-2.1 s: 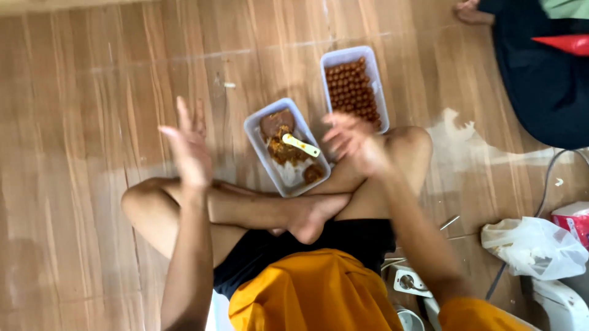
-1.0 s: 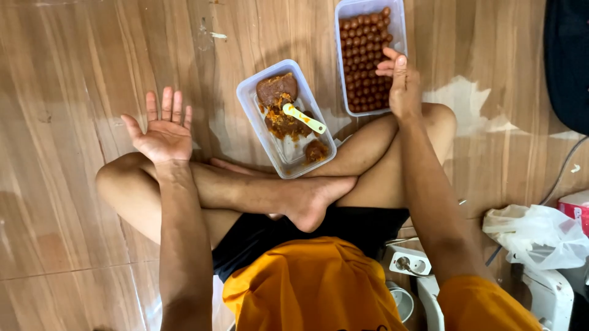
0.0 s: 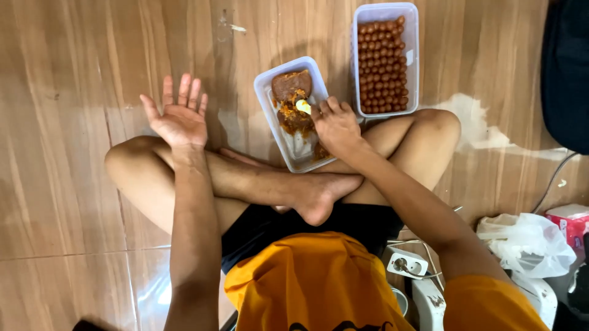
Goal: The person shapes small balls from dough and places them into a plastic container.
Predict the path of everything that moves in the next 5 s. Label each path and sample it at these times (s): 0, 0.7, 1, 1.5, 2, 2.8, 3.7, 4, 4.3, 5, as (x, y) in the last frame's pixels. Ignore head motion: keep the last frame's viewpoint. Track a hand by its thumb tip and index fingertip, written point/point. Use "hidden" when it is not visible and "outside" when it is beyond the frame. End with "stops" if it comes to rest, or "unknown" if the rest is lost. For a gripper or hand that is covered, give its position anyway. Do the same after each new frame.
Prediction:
small pale yellow measuring spoon: (309, 109) (291, 114) (295, 133) (292, 130) (292, 137) (311, 142) (319, 137) (319, 128) (314, 132) (322, 134)
small piece of brown dough: hidden hidden hidden hidden hidden (295, 131) (310, 134) (316, 130) (309, 133) (315, 136)
left hand: (140, 97)/(169, 75) (137, 98)/(168, 77) (140, 100)/(170, 79) (143, 99)/(172, 80) (144, 102)/(172, 84) (154, 101)/(178, 86) (163, 100)/(185, 88) stops
right hand: (322, 126)/(315, 109) (306, 126)/(295, 112) (308, 149)/(298, 132) (302, 149)/(297, 133) (300, 161)/(301, 157) (307, 142)/(302, 144) (331, 121)/(315, 150) (317, 127)/(328, 152) (307, 140)/(312, 151) (307, 142)/(313, 147)

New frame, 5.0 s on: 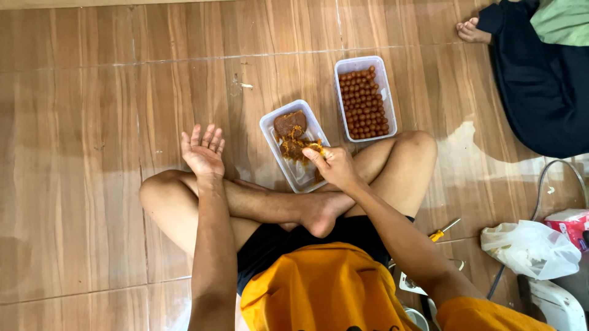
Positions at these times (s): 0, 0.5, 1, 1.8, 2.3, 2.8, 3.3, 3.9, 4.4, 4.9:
small pale yellow measuring spoon: (318, 149) (317, 147) (316, 155) (320, 167) (320, 166) (319, 168) (318, 168) (319, 167) (314, 169) (321, 168)
right hand: (306, 151)/(312, 158) (320, 136)/(329, 164) (313, 140)/(311, 161) (316, 139)/(317, 136) (312, 146)/(323, 147) (313, 146)/(317, 144) (310, 149)/(316, 142) (312, 147)/(313, 145) (312, 149)/(307, 148) (317, 149)/(311, 157)

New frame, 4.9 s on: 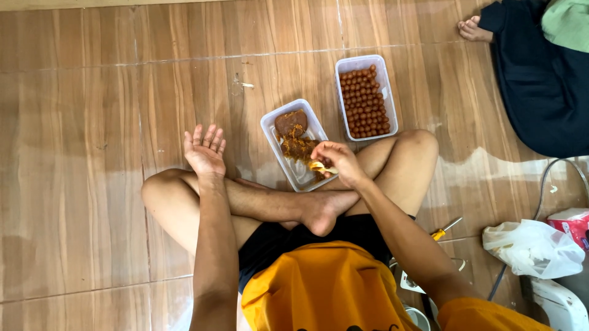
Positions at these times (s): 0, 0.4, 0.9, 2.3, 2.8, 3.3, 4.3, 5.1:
small pale yellow measuring spoon: (323, 168) (320, 154) (319, 148) (315, 142) (304, 146) (305, 147) (322, 125) (311, 148)
small piece of brown dough: hidden (309, 141) (313, 139) (311, 144) (298, 149) (297, 151) (262, 144) hidden
left hand: (185, 133)/(201, 124) (185, 132)/(201, 124) (186, 132)/(202, 124) (273, 130)/(290, 117) (283, 128)/(284, 120) (281, 129)/(295, 119) (256, 137)/(252, 121) (295, 157)/(277, 114)
right hand: (319, 149)/(313, 157) (317, 148)/(313, 151) (318, 144)/(316, 151) (311, 142)/(315, 150) (300, 155)/(306, 149) (304, 157)/(300, 150) (330, 132)/(325, 121) (313, 137)/(305, 125)

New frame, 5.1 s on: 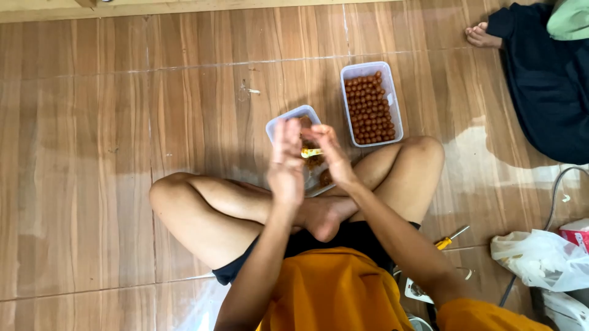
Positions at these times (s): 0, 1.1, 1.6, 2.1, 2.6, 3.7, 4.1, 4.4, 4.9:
left hand: (301, 162)/(284, 120) (328, 189)/(336, 138) (369, 217)/(383, 165) (378, 210)/(377, 159) (378, 233)/(398, 186) (378, 229)/(395, 177) (375, 224)/(391, 178) (374, 207)/(386, 164) (363, 190)/(362, 151)
right hand: (320, 142)/(312, 131) (360, 134)/(317, 125) (380, 198)/(387, 153) (362, 134)/(322, 125) (357, 132)/(302, 130) (354, 139)/(299, 143) (361, 139)/(305, 138) (353, 142)/(298, 143) (359, 141)/(308, 143)

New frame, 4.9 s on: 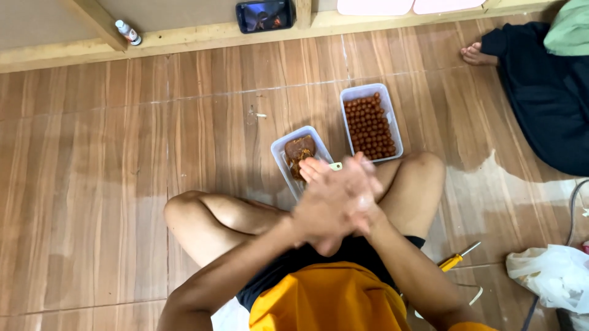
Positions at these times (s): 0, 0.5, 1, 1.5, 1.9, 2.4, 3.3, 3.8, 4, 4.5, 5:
left hand: (361, 203)/(357, 165) (360, 189)/(345, 146) (335, 207)/(343, 172) (369, 212)/(368, 169) (350, 167)/(328, 151) (363, 199)/(357, 150) (378, 240)/(393, 194) (367, 222)/(373, 179) (370, 181)/(336, 150) (371, 205)/(348, 160) (344, 182)/(327, 149)
right hand: (355, 156)/(306, 160) (362, 161)/(314, 153) (369, 181)/(323, 141) (377, 162)/(333, 140) (357, 157)/(306, 158) (358, 161)/(317, 164) (359, 159)/(303, 156) (366, 171)/(316, 159) (351, 167)/(302, 168) (359, 160)/(309, 156) (375, 152)/(319, 153)

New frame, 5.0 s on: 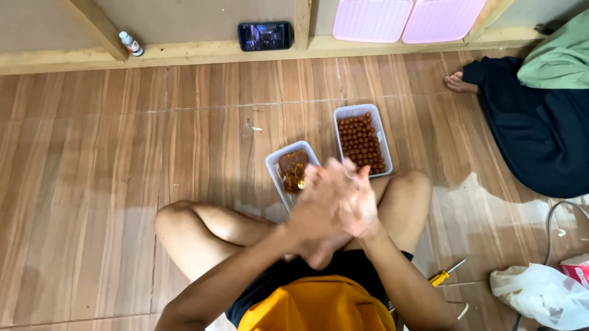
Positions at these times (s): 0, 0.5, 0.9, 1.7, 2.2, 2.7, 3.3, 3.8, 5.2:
left hand: (339, 196)/(324, 164) (364, 196)/(342, 151) (358, 208)/(354, 164) (352, 207)/(341, 162) (372, 233)/(372, 179) (367, 233)/(370, 180) (359, 205)/(351, 170) (363, 200)/(337, 163) (347, 218)/(332, 192)
right hand: (369, 168)/(315, 167) (363, 176)/(316, 160) (359, 180)/(320, 160) (359, 178)/(313, 174) (373, 193)/(335, 156) (357, 193)/(309, 173) (366, 183)/(323, 169) (346, 194)/(298, 189) (376, 204)/(344, 170)

